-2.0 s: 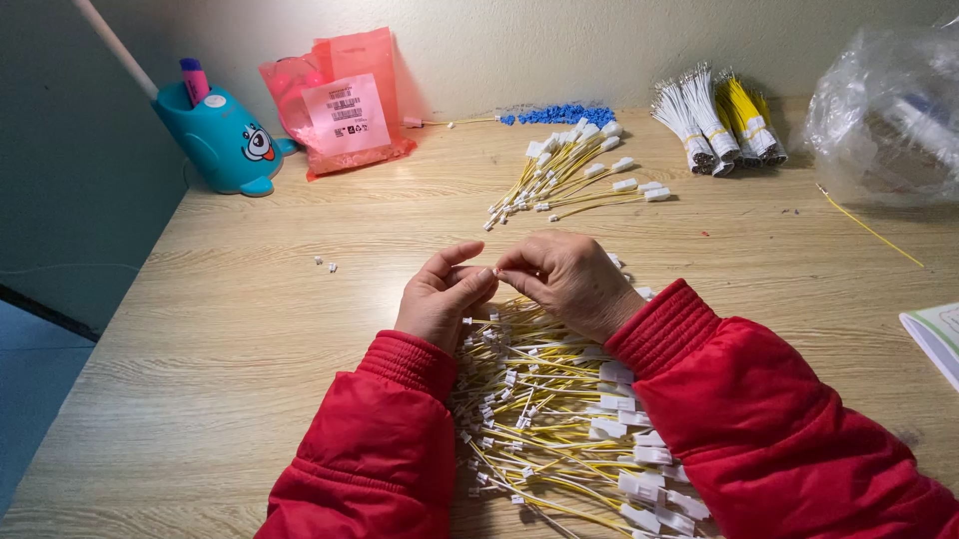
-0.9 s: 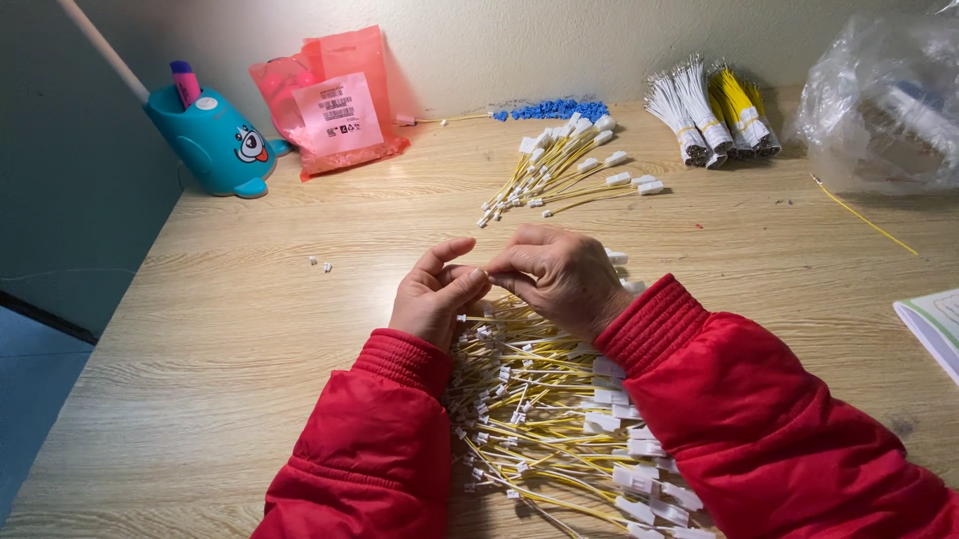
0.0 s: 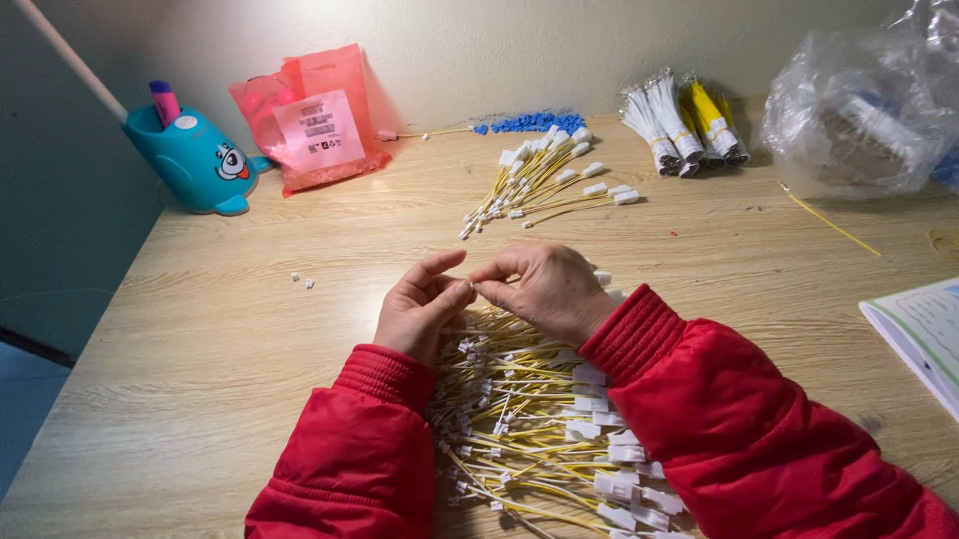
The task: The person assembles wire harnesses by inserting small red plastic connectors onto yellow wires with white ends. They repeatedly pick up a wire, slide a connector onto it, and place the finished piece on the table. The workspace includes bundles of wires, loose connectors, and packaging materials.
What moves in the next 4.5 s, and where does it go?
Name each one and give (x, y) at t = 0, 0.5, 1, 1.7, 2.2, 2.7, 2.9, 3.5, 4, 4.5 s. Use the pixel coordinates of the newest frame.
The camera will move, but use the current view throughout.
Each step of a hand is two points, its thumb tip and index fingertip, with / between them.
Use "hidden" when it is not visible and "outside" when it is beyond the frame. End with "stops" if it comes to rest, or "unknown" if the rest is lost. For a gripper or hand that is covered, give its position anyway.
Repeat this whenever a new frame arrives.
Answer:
yellow wire with white ends: (578, 207) (574, 206) (578, 206) (528, 255) (529, 256) (529, 264) stops
left hand: (470, 288)/(459, 256) (457, 290)/(471, 275) (470, 288)/(472, 266) (463, 274)/(467, 264) (467, 281)/(462, 264) (461, 283)/(458, 267) (460, 283)/(457, 268) (468, 285)/(465, 271) (471, 285)/(468, 269) (482, 279)/(480, 267)
right hand: (485, 285)/(471, 282) (623, 199)/(615, 187) (633, 204)/(620, 176) (601, 246)/(586, 213) (598, 251)/(583, 220) (689, 211)/(669, 204) (744, 222)/(721, 223) (677, 230)/(680, 235) (616, 209)/(618, 222) (481, 261)/(482, 269)

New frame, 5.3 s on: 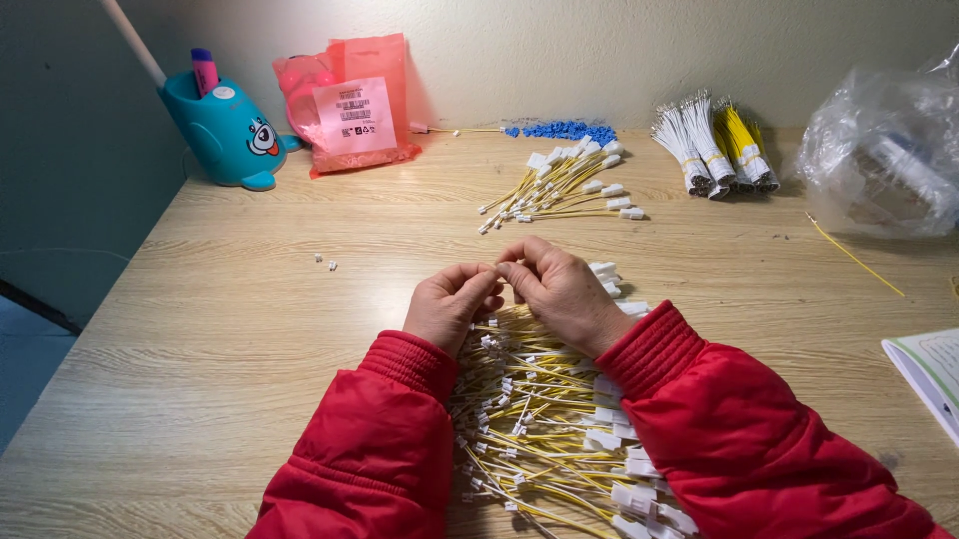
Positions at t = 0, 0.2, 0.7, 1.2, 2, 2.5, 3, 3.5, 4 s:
right hand: (503, 262)/(498, 266) (499, 270)/(495, 263) (498, 280)/(493, 283) (503, 278)/(499, 275) (501, 281)/(504, 288) (503, 283)/(500, 277) (500, 284)/(500, 284) (513, 284)/(504, 277) (532, 282)/(533, 275)

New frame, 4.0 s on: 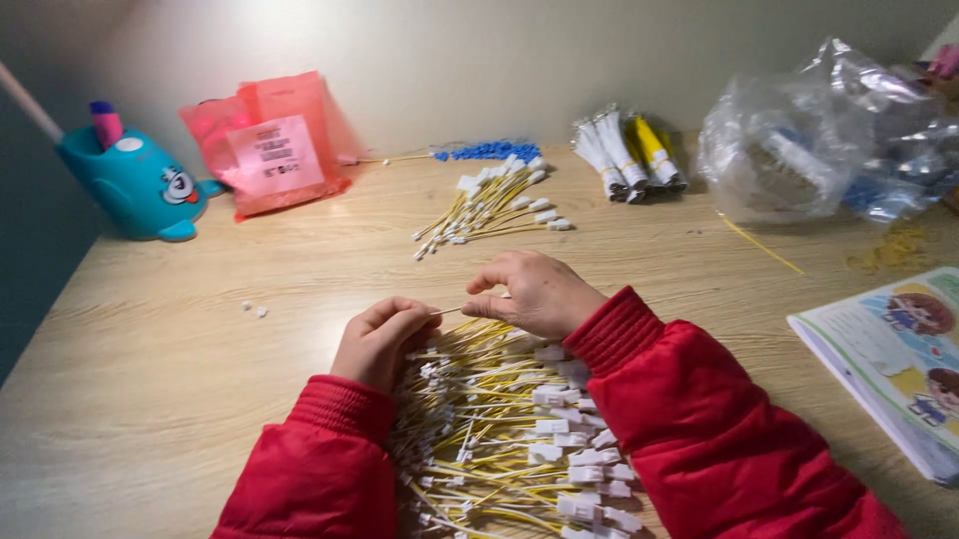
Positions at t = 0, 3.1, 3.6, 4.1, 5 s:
pinch of small red connectors: hidden hidden (742, 169) (755, 136) (640, 243)
clear plastic bag of red connectors: (782, 153) (752, 162) (752, 162) (773, 153) (773, 153)
right hand: (466, 305)/(468, 297) (728, 183)/(722, 183) (737, 164)/(736, 171) (742, 128)/(746, 125) (648, 235)/(641, 226)

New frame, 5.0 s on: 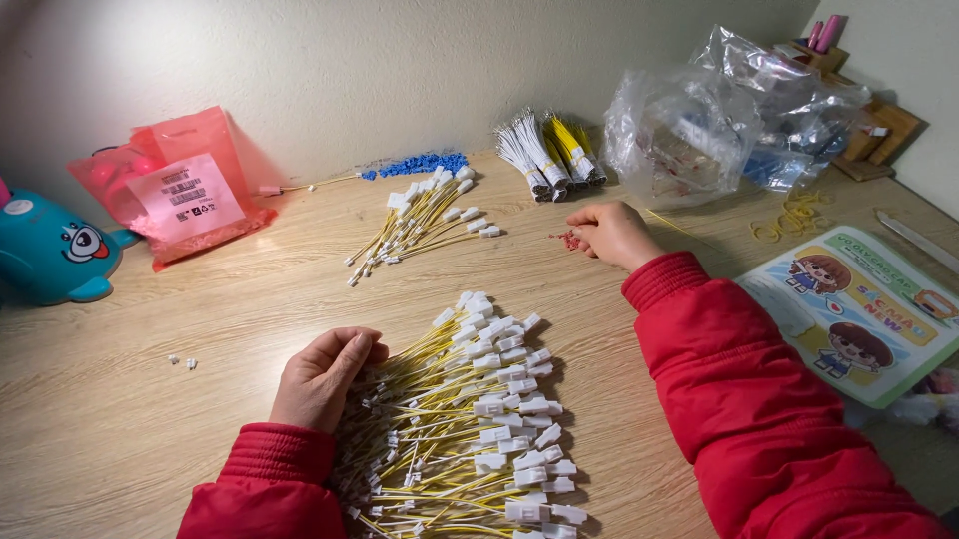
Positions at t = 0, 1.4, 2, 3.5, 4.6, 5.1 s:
yellow wire with white ends: (442, 243) (414, 288) (415, 312) stops
left hand: (368, 339)/(376, 335) (358, 324)/(352, 306) (348, 328)/(350, 324) (354, 331)/(354, 325) stops
right hand: (578, 231)/(571, 222) (484, 281)/(475, 274) (475, 287)/(468, 289) (597, 243)/(598, 238) (591, 239)/(590, 239) (601, 239)/(587, 241)

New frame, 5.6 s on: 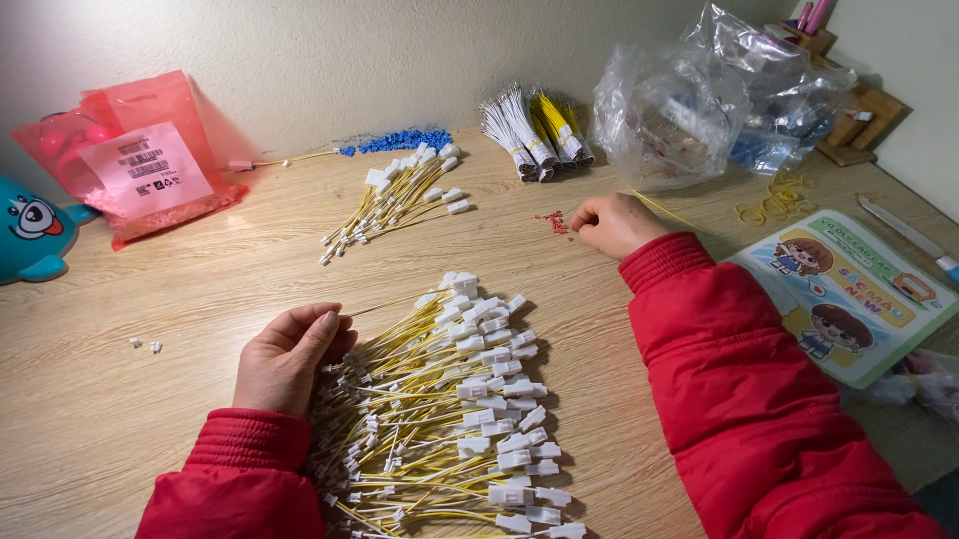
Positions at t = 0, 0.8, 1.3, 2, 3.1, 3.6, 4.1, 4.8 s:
left hand: (335, 316)/(336, 308) (345, 311)/(343, 303) (343, 314)/(342, 302) (343, 312)/(341, 305) (344, 309)/(337, 295) (339, 309)/(332, 295) stops
right hand: (585, 230)/(574, 231) (531, 228)/(536, 223) (369, 312)/(357, 302) (365, 312)/(362, 302) (340, 317)/(341, 311) (346, 315)/(343, 312) (352, 320)/(346, 314) (366, 318)/(355, 316)

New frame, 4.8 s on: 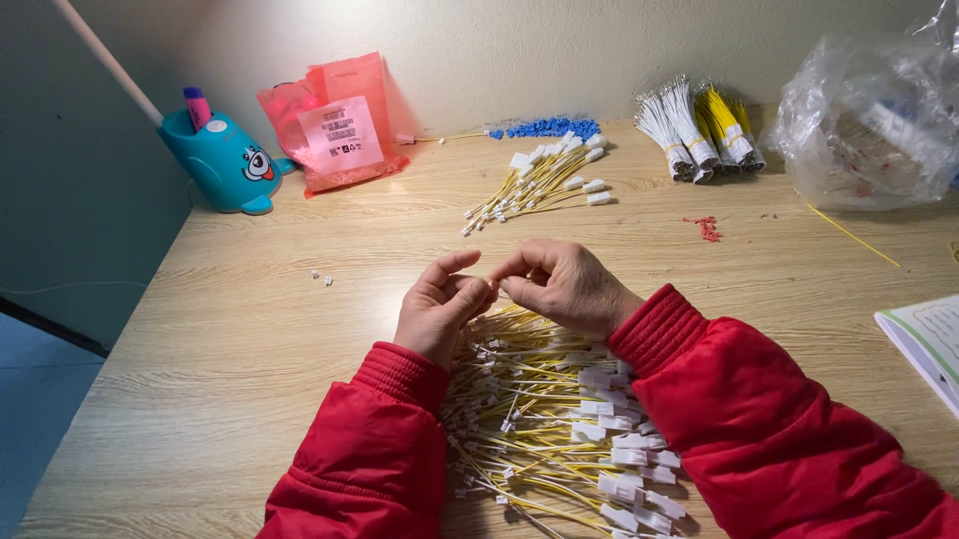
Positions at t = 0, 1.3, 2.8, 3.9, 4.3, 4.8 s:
yellow wire with white ends: (550, 208) (553, 214) (538, 267) (534, 279) stops
left hand: (484, 282)/(474, 257) (479, 281)/(482, 270) (464, 277)/(462, 262) stops
right hand: (505, 288)/(496, 284) (596, 215)/(591, 202) (600, 252)/(587, 241) (722, 245)/(706, 240) (699, 247)/(697, 247) (676, 233)/(679, 226)

